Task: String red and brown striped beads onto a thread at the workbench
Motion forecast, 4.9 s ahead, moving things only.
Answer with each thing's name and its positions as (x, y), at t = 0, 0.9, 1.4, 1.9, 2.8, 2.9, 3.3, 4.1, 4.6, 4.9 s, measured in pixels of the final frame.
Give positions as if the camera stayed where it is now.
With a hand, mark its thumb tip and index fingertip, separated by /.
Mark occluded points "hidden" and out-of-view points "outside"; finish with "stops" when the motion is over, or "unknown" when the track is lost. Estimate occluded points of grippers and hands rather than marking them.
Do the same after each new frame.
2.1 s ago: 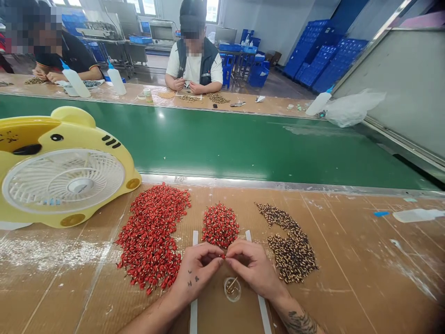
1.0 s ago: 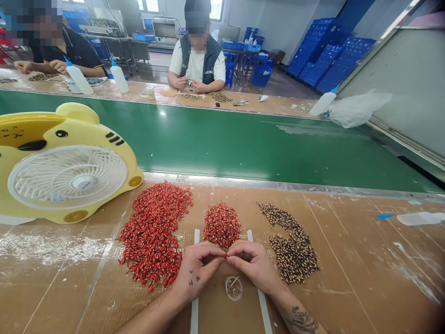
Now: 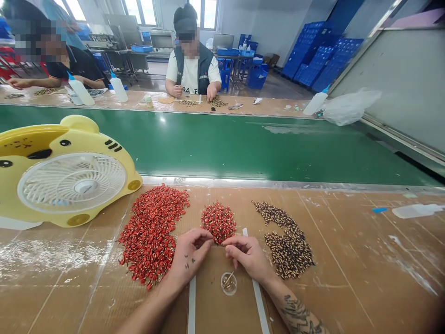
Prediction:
wooden toothpick: (229, 278) (229, 278) (227, 279) (228, 277) (228, 281) (227, 275) (233, 264) (229, 257) (230, 280) (230, 280)
red bead: hidden hidden hidden (209, 238) (212, 245) (213, 247) (218, 255) stops
left hand: (210, 242)/(214, 244) (175, 243)/(177, 252) (176, 243)/(181, 250) (207, 240)/(212, 237) (211, 245)/(214, 243) (213, 248)/(214, 245) (219, 255)/(220, 255) stops
right hand: (224, 248)/(221, 247) (231, 276)/(232, 276) (230, 275)/(233, 278) (230, 274)/(235, 279) (231, 275)/(236, 282) (231, 272)/(236, 281) (244, 260)/(246, 266) (237, 252)/(243, 262) (238, 259)/(248, 266) (277, 223)/(272, 222)

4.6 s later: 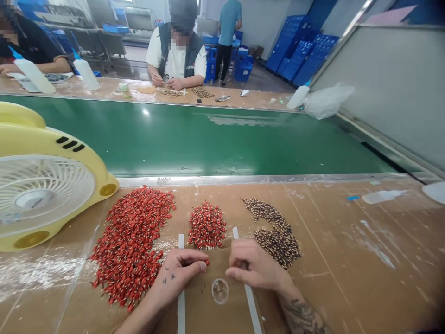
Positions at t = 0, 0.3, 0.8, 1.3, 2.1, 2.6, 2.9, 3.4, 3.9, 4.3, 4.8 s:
right hand: (229, 266)/(239, 270) (267, 221)/(261, 220) (260, 222)/(253, 221) (256, 223)/(252, 226) (211, 257)/(210, 256) (209, 257)/(209, 257) (209, 257)/(208, 257) (210, 257)/(206, 257) (210, 258)/(209, 260) (211, 259)/(211, 264) (210, 260)/(209, 266)

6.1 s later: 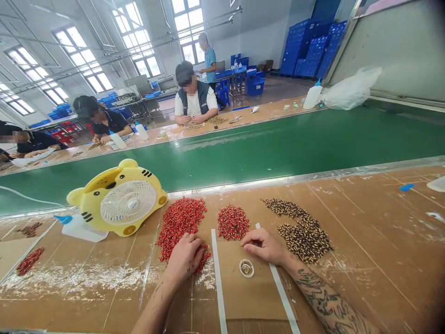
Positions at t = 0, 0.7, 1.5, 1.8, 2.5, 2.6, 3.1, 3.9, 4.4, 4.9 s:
wooden toothpick: (247, 265) (243, 264) (245, 268) (247, 266) (244, 246) (244, 246) (250, 252) (247, 265) stops
red bead: hidden (224, 247) (234, 251) (238, 251) (238, 249) (237, 249) (236, 244) stops
left hand: (201, 246)/(205, 248) (222, 246)/(223, 246) (235, 253)/(234, 248) (239, 253)/(238, 249) (239, 250)/(239, 247) (239, 249)/(239, 247) (237, 246)/(236, 244) stops
right hand: (244, 246)/(242, 249) (241, 262)/(241, 261) (244, 264)/(249, 266) (247, 260)/(253, 265) (249, 240)/(252, 247) (249, 241)/(252, 247) (249, 245)/(258, 252) (285, 221)/(282, 224) (282, 220)/(278, 222) (261, 223)/(260, 227)

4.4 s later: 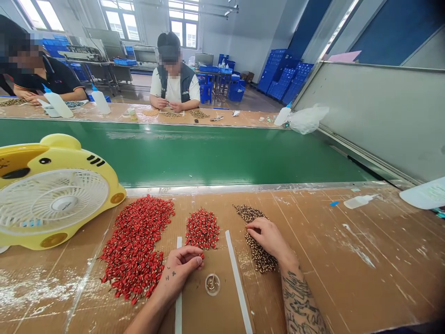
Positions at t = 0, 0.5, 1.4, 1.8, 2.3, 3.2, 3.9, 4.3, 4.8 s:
brown striped bead: hidden (229, 234) (205, 258) (206, 256) (205, 258) hidden hidden hidden hidden
left hand: (203, 258)/(203, 254) (204, 259)/(204, 255) (205, 260)/(207, 260) (203, 259)/(207, 257) (203, 261)/(206, 262) (188, 237)/(193, 240) (158, 257)/(162, 263) (166, 254)/(171, 257) (201, 262)/(200, 257)
right hand: (250, 228)/(246, 230) (232, 234)/(231, 237) (205, 258)/(206, 264) (206, 255)/(206, 258) (205, 256)/(205, 263) (220, 249)/(219, 256) (213, 275)/(213, 277) (214, 276)/(215, 279) (216, 282)/(217, 284)

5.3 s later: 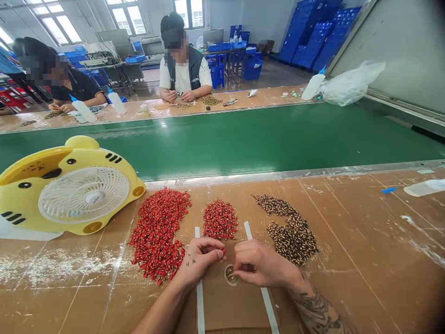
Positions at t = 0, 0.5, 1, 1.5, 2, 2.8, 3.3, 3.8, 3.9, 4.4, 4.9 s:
wooden toothpick: (232, 274) (236, 250) (234, 249) (238, 251) (232, 271) stops
brown striped bead: hidden hidden hidden hidden hidden (269, 221) (235, 232) (222, 243) stops
right hand: (236, 269)/(239, 274) (245, 248)/(249, 255) (242, 246)/(247, 254) (243, 247)/(252, 258) (280, 218)/(276, 219) (273, 220)/(268, 225) (239, 232)/(237, 232) (223, 243)/(222, 242) stops

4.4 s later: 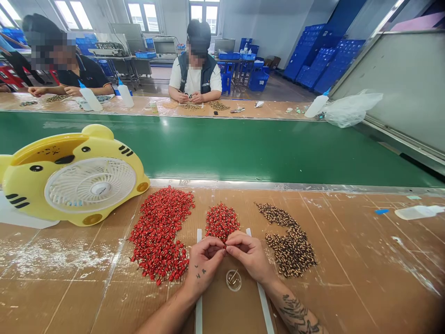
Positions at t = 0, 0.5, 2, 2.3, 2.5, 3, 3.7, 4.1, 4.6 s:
red bead: hidden hidden hidden hidden hidden hidden hidden (220, 248) (222, 257)
left hand: (226, 249)/(226, 249) (226, 250)/(224, 250) (216, 224)/(220, 225) (183, 233)/(187, 236) (181, 243)/(182, 250) (183, 247)/(187, 257) (191, 250)/(195, 254) (221, 248)/(217, 249) (221, 261)/(225, 254)
right hand: (228, 247)/(226, 248) (228, 246)/(226, 249) (242, 241)/(238, 245) (235, 265)/(234, 264) (235, 270)/(235, 268) (236, 271)/(236, 274) (234, 279)/(235, 281) (235, 275)/(238, 280) (234, 274)/(238, 281)

